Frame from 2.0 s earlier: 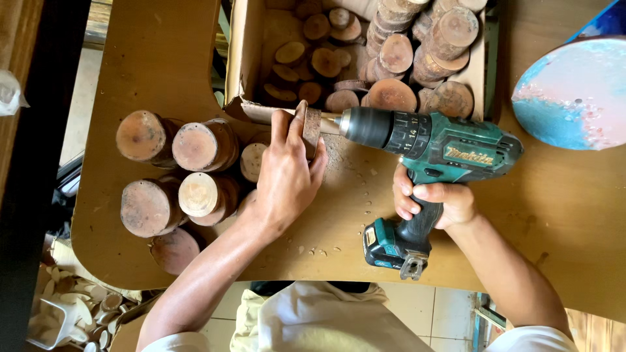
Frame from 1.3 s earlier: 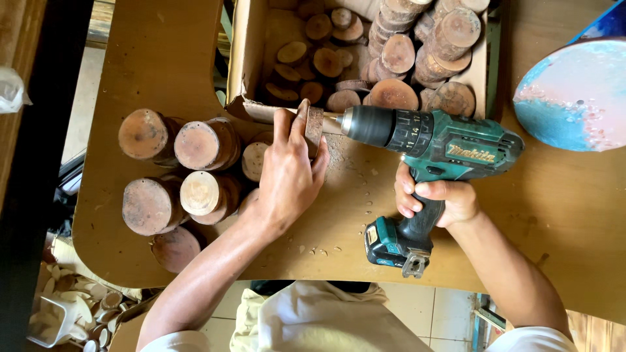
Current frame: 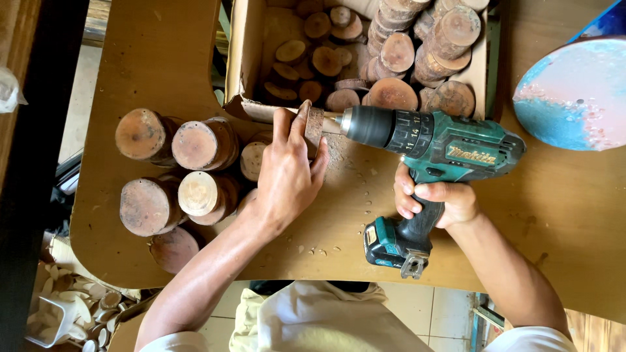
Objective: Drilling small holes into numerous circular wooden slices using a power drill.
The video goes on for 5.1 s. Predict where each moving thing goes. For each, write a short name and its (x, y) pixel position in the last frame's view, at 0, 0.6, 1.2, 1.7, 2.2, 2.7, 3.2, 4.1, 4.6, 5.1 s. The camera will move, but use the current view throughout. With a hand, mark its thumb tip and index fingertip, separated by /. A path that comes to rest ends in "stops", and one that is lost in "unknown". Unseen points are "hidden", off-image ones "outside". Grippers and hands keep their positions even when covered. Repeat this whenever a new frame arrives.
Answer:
teal cordless power drill: (441, 151) (442, 152) (441, 152) (441, 152) (440, 155) (440, 156) (441, 155) (443, 157) (447, 159) (451, 160)

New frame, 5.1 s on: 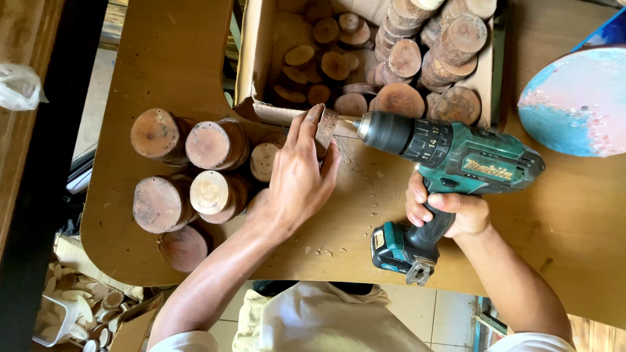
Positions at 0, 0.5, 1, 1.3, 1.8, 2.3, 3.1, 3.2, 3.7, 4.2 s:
teal cordless power drill: (458, 163) (464, 162) (459, 151) (457, 152) (445, 149) (447, 148) (434, 153) (424, 158) (405, 173) (404, 173)
large round wood slice with bark: (326, 130) (326, 130) (331, 144) (293, 218) (178, 275) (170, 254) stops
left hand: (330, 146)/(321, 103) (336, 142)/(326, 104) (344, 164)/(344, 127) (305, 241)/(287, 184) (207, 285)/(154, 250) (197, 257)/(151, 236) (204, 272)/(140, 233) (154, 265)/(82, 227) (282, 70)/(274, 30) (318, 76)/(302, 55)
right hand: (434, 204)/(421, 200) (446, 197)/(424, 187) (448, 183)/(423, 170) (446, 181)/(428, 173) (438, 180)/(423, 166) (442, 181)/(427, 164) (438, 183)/(406, 152) (429, 190)/(393, 165) (409, 202)/(370, 187) (410, 202)/(372, 196)

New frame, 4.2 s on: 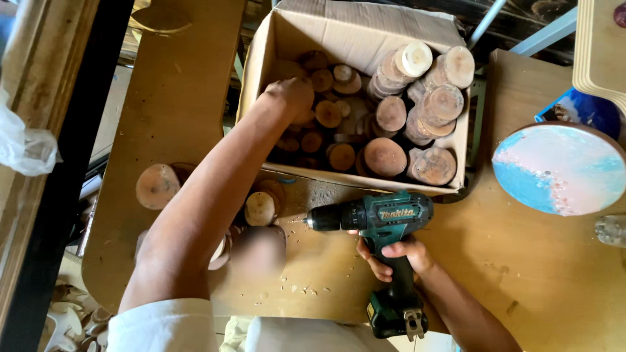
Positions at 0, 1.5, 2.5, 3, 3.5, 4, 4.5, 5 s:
teal cordless power drill: (386, 223) (382, 222) (377, 225) (386, 227) (466, 242) (465, 269) (466, 264) (465, 262)
small round wood slices with bark: hidden hidden (405, 181) (326, 191) (327, 184) (333, 192) (338, 195) (337, 195)
left hand: (314, 117)/(300, 95) (328, 61)/(310, 55) (378, 201)/(409, 150) (301, 184)/(344, 182) (306, 189)/(342, 179) (320, 194)/(350, 184) (327, 193)/(352, 197) (326, 191)/(342, 208)
right hand: (390, 252)/(357, 241) (385, 252)/(354, 237) (378, 252)/(353, 248) (383, 264)/(358, 250) (437, 277)/(415, 240) (421, 302)/(405, 262) (422, 295)/(404, 257) (420, 293)/(404, 255)

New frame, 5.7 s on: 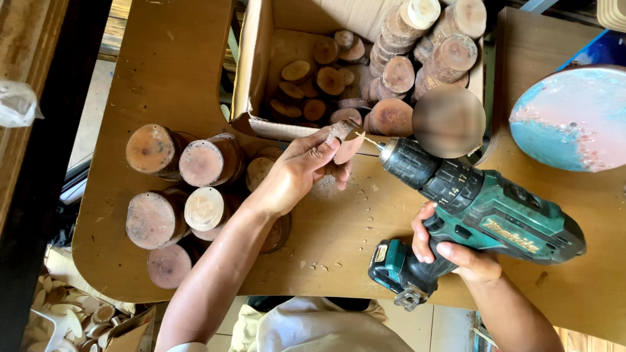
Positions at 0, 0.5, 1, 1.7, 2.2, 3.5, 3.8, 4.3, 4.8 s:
left hand: (334, 134)/(353, 157) (336, 134)/(355, 156) (336, 136)/(352, 158) (339, 135)/(343, 157) (342, 137)/(343, 168) (348, 143)/(346, 171) (348, 143)/(347, 170) (353, 147)/(352, 175) (357, 149)/(357, 171)

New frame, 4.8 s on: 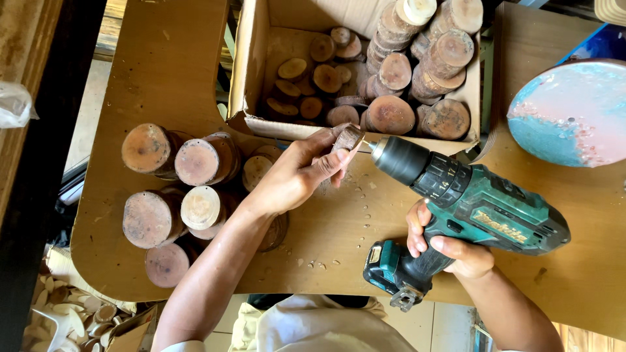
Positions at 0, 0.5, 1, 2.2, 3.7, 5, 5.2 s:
teal cordless power drill: (477, 207) (476, 209) (477, 209) (470, 209) (472, 206) (472, 175) (468, 171)
left hand: (352, 147)/(352, 170) (348, 151)/(352, 164) (346, 151)/(356, 158) (350, 154)/(359, 158) (347, 147)/(361, 138) (333, 147)/(346, 132) (332, 151)/(348, 131)
right hand: (434, 246)/(421, 222) (434, 248)/(422, 226) (433, 248)/(421, 226) (430, 249)/(419, 226) (430, 246)/(418, 224) (444, 206)/(430, 177) (443, 201)/(427, 174)

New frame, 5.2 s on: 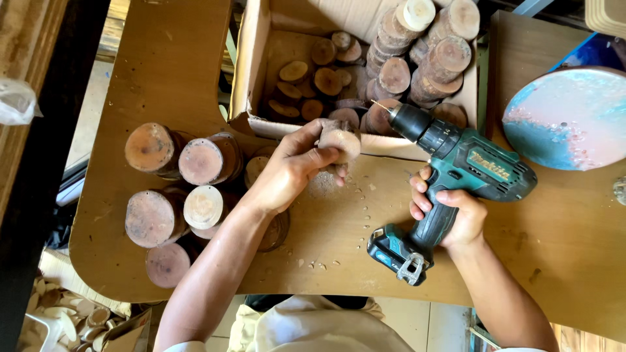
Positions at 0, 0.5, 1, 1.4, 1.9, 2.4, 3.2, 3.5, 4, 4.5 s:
teal cordless power drill: (466, 173) (483, 213) (482, 217) (478, 214) (472, 210) (466, 200) (451, 176) (443, 170) stops
small round wood slices with bark: (339, 144) (342, 130) (345, 132) (343, 133) (341, 131) (338, 129) (336, 125) (332, 123) (337, 125) (336, 127)
left hand: (335, 151)/(350, 132) (346, 149)/(343, 142) (349, 149)/(342, 148) (347, 150)/(339, 128) (344, 148)/(335, 137) (342, 144)/(331, 130) (347, 143)/(323, 117) (346, 143)/(319, 118) (351, 143)/(323, 123) (343, 144)/(324, 124)
right hand: (441, 202)/(426, 176) (435, 248)/(424, 219) (436, 251)/(424, 224) (434, 249)/(421, 222) (433, 248)/(419, 220) (431, 243)/(415, 215) (429, 215)/(409, 190) (426, 208)/(406, 184) (425, 208)/(406, 185) (423, 210)/(405, 189)

